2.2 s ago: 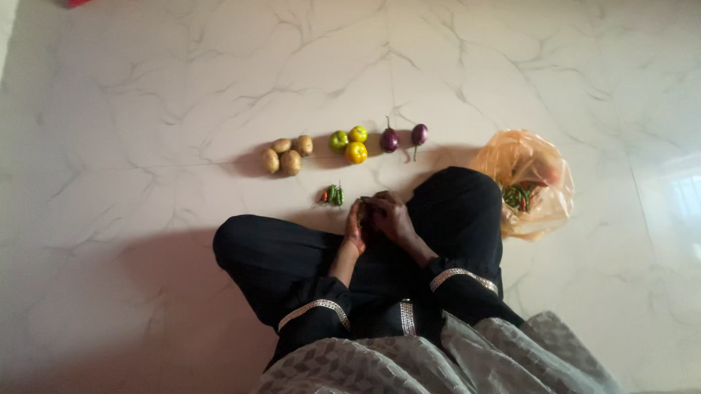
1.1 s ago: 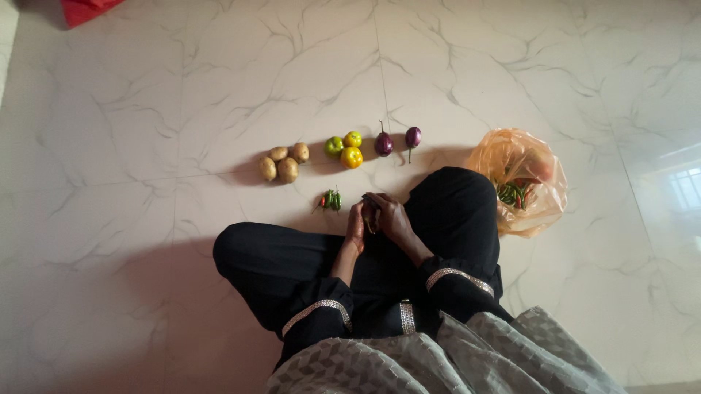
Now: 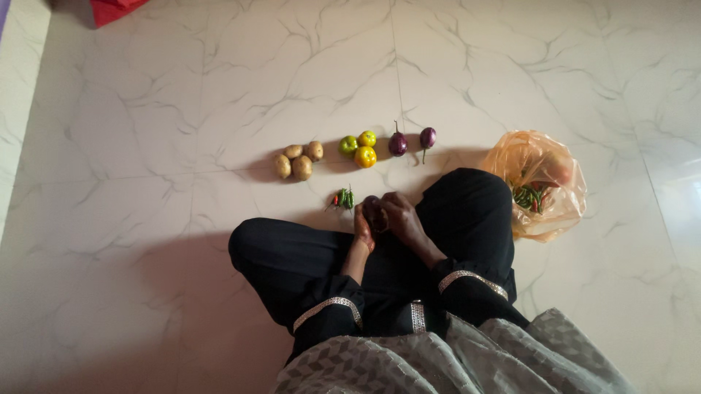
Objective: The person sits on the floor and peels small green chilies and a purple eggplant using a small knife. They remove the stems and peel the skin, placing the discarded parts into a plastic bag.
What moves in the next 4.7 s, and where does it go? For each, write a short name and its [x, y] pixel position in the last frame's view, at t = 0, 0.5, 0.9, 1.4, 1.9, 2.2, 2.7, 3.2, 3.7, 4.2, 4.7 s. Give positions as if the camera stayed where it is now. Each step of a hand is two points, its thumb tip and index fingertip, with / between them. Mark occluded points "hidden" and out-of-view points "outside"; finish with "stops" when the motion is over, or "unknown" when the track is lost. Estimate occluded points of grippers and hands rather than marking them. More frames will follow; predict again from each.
small purple eggplant: [373, 210] [377, 209] [369, 203] [354, 199] [358, 202] [364, 203] [365, 200] [364, 203] stops
small dark blue cloth: [376, 203] [385, 201] [392, 200] stops
left hand: [361, 198]/[377, 201] [367, 192]/[380, 202] [360, 200]/[372, 199] [340, 201]/[358, 198] [340, 199]/[363, 200] [360, 201]/[366, 193] [361, 202]/[363, 195] [359, 203]/[364, 196] [360, 207]/[362, 201] [355, 204]/[367, 203] [359, 210]/[351, 198]
right hand: [385, 212]/[377, 200] [390, 202]/[382, 192] [394, 200]/[390, 190] [403, 191]/[406, 179] [409, 188]/[400, 188] [401, 189]/[399, 187] stops

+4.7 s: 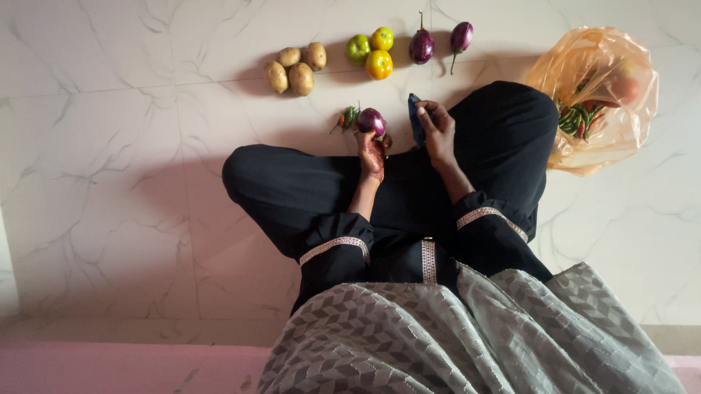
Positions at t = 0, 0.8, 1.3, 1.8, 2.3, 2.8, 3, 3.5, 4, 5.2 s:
small purple eggplant: [371, 123] [387, 140] [390, 140] [394, 141] [409, 123] [417, 115] [414, 118] [411, 117] [404, 117] [383, 143]
small dark blue cloth: [416, 118] [401, 133] [407, 137] [412, 141] [417, 144] [425, 138] [423, 140] [420, 138] [414, 137] [387, 149]
left hand: [371, 132]/[362, 117] [373, 123]/[393, 124] [385, 119]/[390, 124] [382, 120]/[397, 133] [411, 167]/[389, 153] [407, 187]/[398, 187] [399, 186]/[392, 186] [395, 185]/[390, 183] [405, 164]/[389, 128] [370, 124]/[384, 128]
right hand: [419, 109]/[417, 106] [402, 141]/[390, 127] [404, 134]/[395, 125] [404, 141]/[394, 127] [423, 126]/[422, 113] [432, 118]/[429, 107] [429, 119]/[425, 109] [423, 117]/[420, 110] [419, 120]/[420, 103] [393, 147]/[381, 135]

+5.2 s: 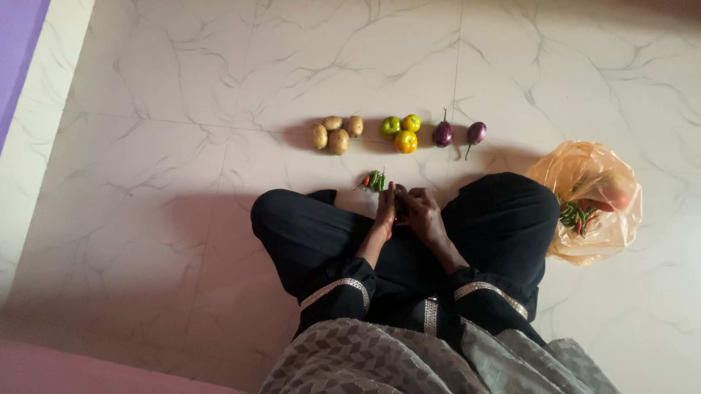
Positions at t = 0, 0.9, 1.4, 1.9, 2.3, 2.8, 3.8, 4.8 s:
small dark blue cloth: [404, 206] [432, 191] [420, 201] [419, 198] [419, 195] hidden hidden hidden
left hand: [391, 183]/[401, 191] [396, 185]/[404, 190] [401, 185]/[416, 197] [389, 187]/[406, 196] [400, 190]/[413, 200] [373, 188]/[401, 197] [394, 184]/[409, 197] [394, 186]/[405, 198]
right hand: [410, 205]/[401, 193] [434, 188]/[434, 184] [421, 203]/[416, 186] [413, 213]/[406, 198] [419, 202]/[417, 188] [410, 224]/[395, 210] [420, 202]/[412, 194] [413, 220]/[404, 209]

